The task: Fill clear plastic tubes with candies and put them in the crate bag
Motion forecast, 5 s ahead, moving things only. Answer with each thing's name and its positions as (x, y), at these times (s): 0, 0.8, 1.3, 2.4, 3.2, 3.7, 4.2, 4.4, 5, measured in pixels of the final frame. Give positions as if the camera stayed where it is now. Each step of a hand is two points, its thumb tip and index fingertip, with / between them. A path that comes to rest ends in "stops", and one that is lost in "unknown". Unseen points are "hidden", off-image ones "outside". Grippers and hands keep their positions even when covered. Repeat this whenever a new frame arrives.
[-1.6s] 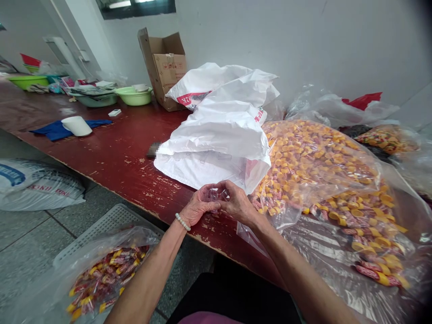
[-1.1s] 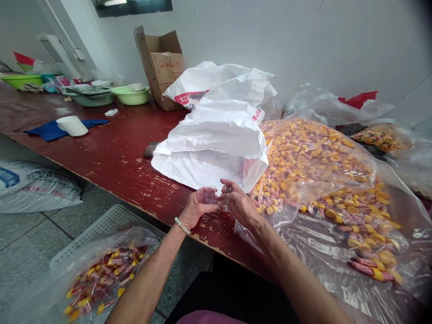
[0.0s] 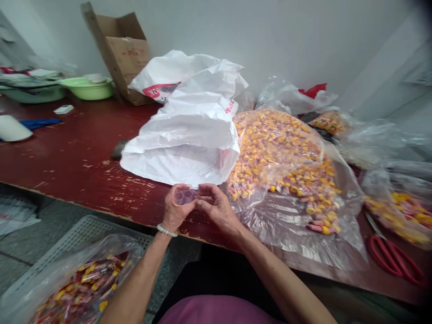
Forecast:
bunch of clear plastic tubes: (185, 195) (187, 195) (186, 194) (186, 194) (187, 194) (188, 194) (211, 217) (223, 229) (243, 244)
large clear bag of candies: (283, 164) (280, 171) (279, 171) hidden (293, 176) stops
right hand: (197, 203)/(200, 190) (348, 220)/(346, 222) (352, 203)/(341, 204) unknown

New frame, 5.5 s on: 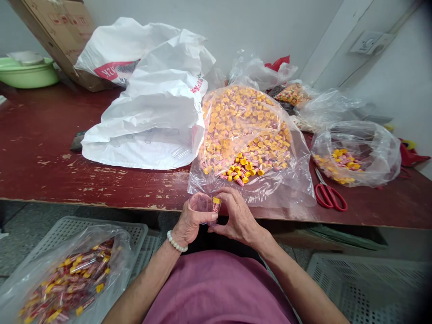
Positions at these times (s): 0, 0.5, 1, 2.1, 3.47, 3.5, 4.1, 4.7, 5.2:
bunch of clear plastic tubes: (205, 205) (198, 198) (207, 203) (207, 205) (211, 211) (211, 211) (212, 215) (205, 207) (215, 215)
left hand: (218, 216)/(210, 203) (211, 207)/(200, 196) (222, 214)/(211, 201) (218, 220)/(214, 206) (225, 225)/(217, 208) (225, 225)/(217, 208) (221, 225)/(221, 210) (217, 219)/(206, 204) (220, 222)/(218, 208)
right hand: (211, 228)/(214, 200) (234, 180)/(235, 176) (220, 194)/(220, 188) (207, 222)/(207, 203) (229, 207)/(214, 191) (230, 207)/(216, 190) (212, 229)/(212, 202) (232, 188)/(233, 173) (228, 207)/(213, 199)

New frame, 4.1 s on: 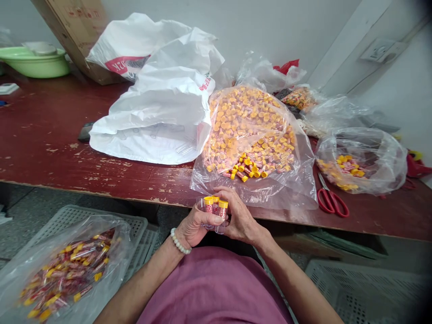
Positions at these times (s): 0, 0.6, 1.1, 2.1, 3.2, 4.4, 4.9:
bunch of clear plastic tubes: (215, 211) (208, 202) (218, 210) (214, 211) (208, 208) (84, 257) hidden
left hand: (223, 221)/(224, 206) (219, 214)/(209, 199) (222, 218)/(221, 205) (212, 217)/(215, 205) (216, 217)/(213, 208) (100, 241)/(97, 242) unknown
right hand: (214, 224)/(215, 198) (235, 186)/(237, 172) (231, 203)/(218, 194) (229, 174)/(229, 173) (227, 217)/(209, 206) (170, 237)/(159, 217) (167, 242)/(156, 230)

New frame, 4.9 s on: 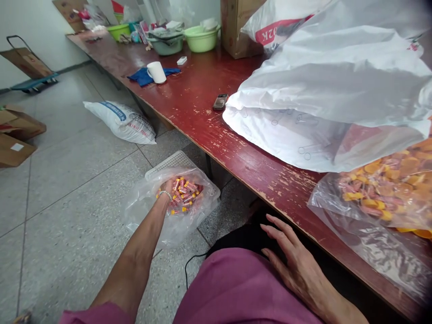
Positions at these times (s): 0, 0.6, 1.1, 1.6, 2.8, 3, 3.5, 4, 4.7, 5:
bunch of clear plastic tubes: hidden hidden (319, 151) (320, 150) (314, 147) (325, 148) (282, 140) (274, 137) (313, 164) (329, 199)
right hand: (269, 248)/(262, 227) (288, 255)/(276, 237) (337, 253)/(334, 240) (358, 221)/(355, 203) (304, 146)/(312, 139) (309, 151)/(321, 139) (290, 137)/(281, 139) (280, 120)/(271, 119) (323, 173)/(323, 152) outside

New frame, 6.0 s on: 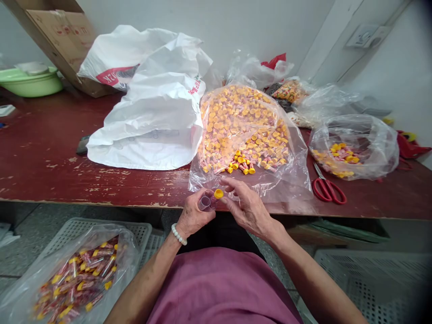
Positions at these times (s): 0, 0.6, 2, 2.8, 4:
bunch of clear plastic tubes: (209, 200) (202, 197) (200, 197) (210, 203) (206, 202)
left hand: (215, 208)/(214, 201) (207, 206)/(206, 195) (207, 207)/(206, 193) (209, 214)/(213, 204) (207, 210)/(209, 203)
right hand: (227, 196)/(221, 186) (246, 171)/(244, 167) (245, 184)/(239, 175) (228, 200)/(210, 196) (218, 200)/(207, 196)

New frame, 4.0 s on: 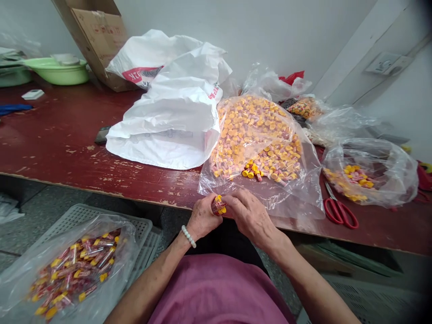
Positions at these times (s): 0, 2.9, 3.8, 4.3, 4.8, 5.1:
bunch of clear plastic tubes: hidden hidden (195, 142) (185, 145) (177, 149) (185, 151)
left hand: (217, 215)/(219, 208) (170, 113)/(167, 110) (195, 144)/(196, 140) (177, 145)/(177, 133) (173, 151)/(175, 146) (188, 159)/(184, 153)

